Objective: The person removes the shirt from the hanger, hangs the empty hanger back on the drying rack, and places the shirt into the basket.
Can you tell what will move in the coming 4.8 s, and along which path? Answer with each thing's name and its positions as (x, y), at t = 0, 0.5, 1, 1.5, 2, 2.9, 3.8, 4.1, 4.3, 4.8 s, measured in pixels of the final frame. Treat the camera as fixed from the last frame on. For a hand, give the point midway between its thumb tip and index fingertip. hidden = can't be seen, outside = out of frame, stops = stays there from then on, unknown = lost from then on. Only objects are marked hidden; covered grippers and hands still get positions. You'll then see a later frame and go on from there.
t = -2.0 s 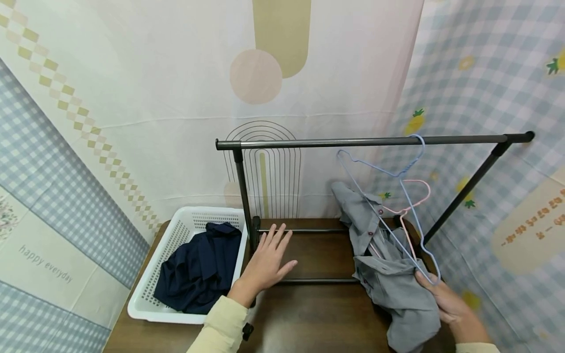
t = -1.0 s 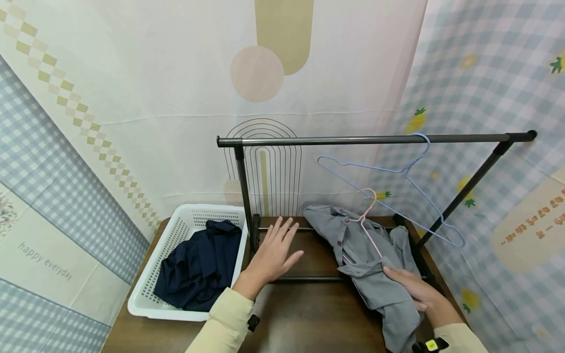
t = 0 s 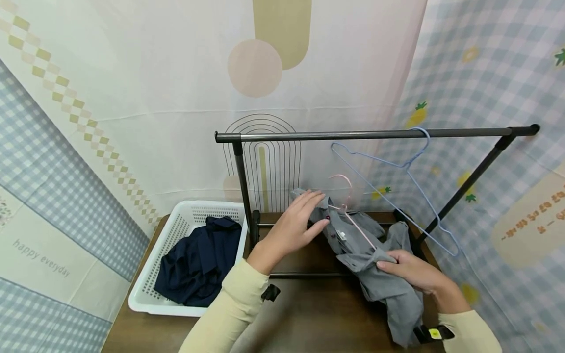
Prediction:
gray button-up shirt: (369, 261) (364, 260) (357, 260) (347, 258) (334, 254) (308, 240) (314, 254) (316, 258) (316, 260) (312, 262)
pink wire hanger: (341, 224) (335, 222) (333, 220) (326, 214) (311, 209) (299, 183) (302, 206) (301, 210) (301, 212) (297, 215)
left hand: (328, 208) (346, 198) (348, 202) (346, 190) (327, 180) (316, 151) (312, 181) (310, 185) stops
right hand: (385, 268) (389, 262) (382, 256) (373, 227) (371, 214) (358, 194) (355, 205) (351, 212) (350, 214) (345, 217)

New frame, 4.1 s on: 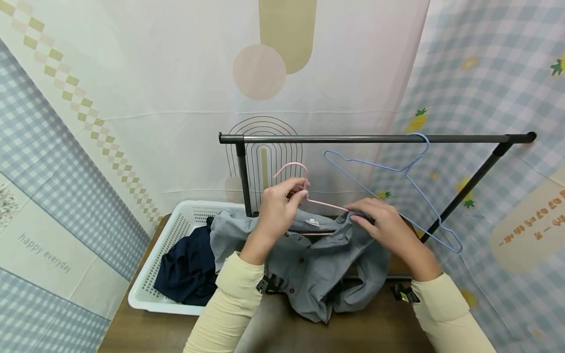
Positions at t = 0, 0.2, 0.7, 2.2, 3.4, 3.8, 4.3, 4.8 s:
gray button-up shirt: (315, 259) (315, 261) (311, 262) (309, 265) stops
pink wire hanger: (302, 211) (302, 213) (298, 215) (289, 218) (285, 212) (290, 215) (300, 214) (306, 216)
left hand: (310, 187) (311, 189) (308, 189) (295, 189) (291, 182) (302, 185) (312, 187) (319, 191)
right hand: (350, 214) (349, 216) (345, 219) (363, 227) (374, 236) (372, 236) (369, 230) (350, 228)

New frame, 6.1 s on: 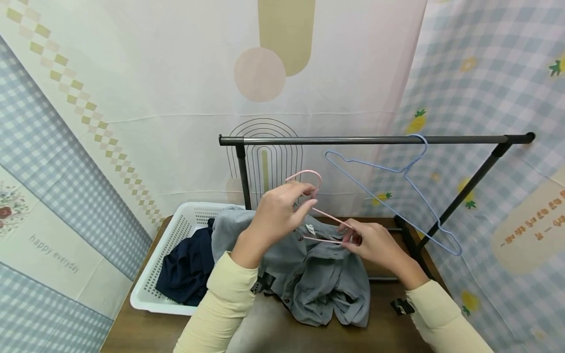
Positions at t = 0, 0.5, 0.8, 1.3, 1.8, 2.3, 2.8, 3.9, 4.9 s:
gray button-up shirt: (303, 265) (300, 264) (299, 263) (297, 264) (294, 264) (294, 263) (300, 268) (308, 275) (311, 277)
pink wire hanger: (310, 218) (314, 216) (316, 216) (323, 216) (338, 214) (368, 208) (383, 188) (401, 183) (433, 183)
blue wire hanger: (399, 189) (399, 189) (399, 189) (399, 189) (399, 189) (399, 189) (399, 189) (404, 187) (436, 187)
left hand: (317, 196) (296, 209) (283, 209) (268, 206) (253, 200) (253, 198) (293, 222) (339, 277) (346, 284)
right hand: (343, 238) (350, 241) (353, 242) (360, 242) (370, 244) (394, 249) (402, 233) (414, 229) (446, 228)

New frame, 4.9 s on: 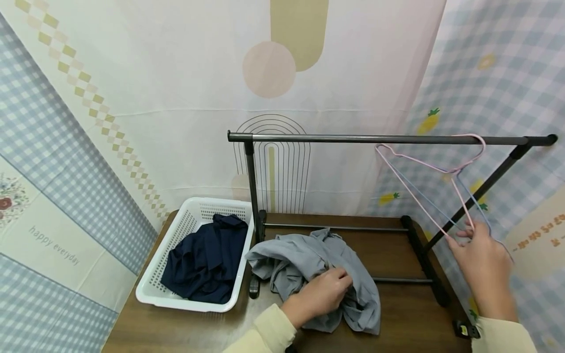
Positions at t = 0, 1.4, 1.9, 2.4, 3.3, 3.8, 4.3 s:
left hand: (352, 284) (300, 238) (306, 254) (307, 263) (308, 267) (310, 266) (312, 265)
right hand: (457, 230) (361, 244) (344, 256) (338, 266) (338, 270) (347, 268) (363, 280)

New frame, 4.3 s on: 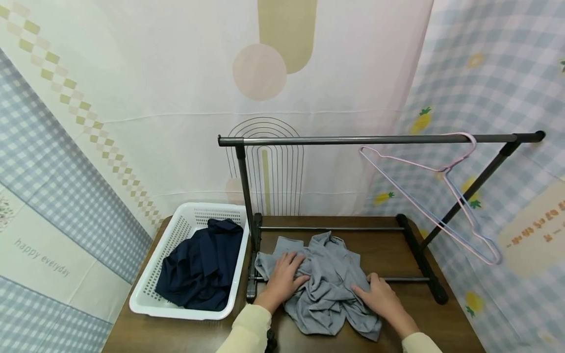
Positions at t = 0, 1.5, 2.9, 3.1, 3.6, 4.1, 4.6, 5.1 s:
gray button-up shirt: (321, 282) (312, 278) stops
left hand: (309, 267) (281, 244) (304, 266) (302, 268) (315, 272) (302, 274) (302, 275) (305, 270)
right hand: (361, 281) (338, 244) (312, 263) (312, 271) (317, 267) (320, 271) (319, 271) (316, 263)

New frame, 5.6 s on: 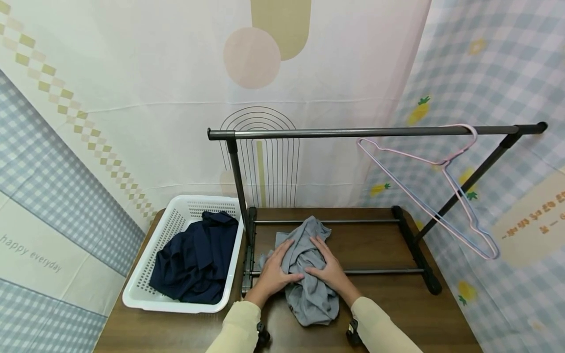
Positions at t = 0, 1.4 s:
gray button-up shirt: (305, 270) (309, 257)
left hand: (301, 255) (304, 233)
right hand: (309, 251) (314, 231)

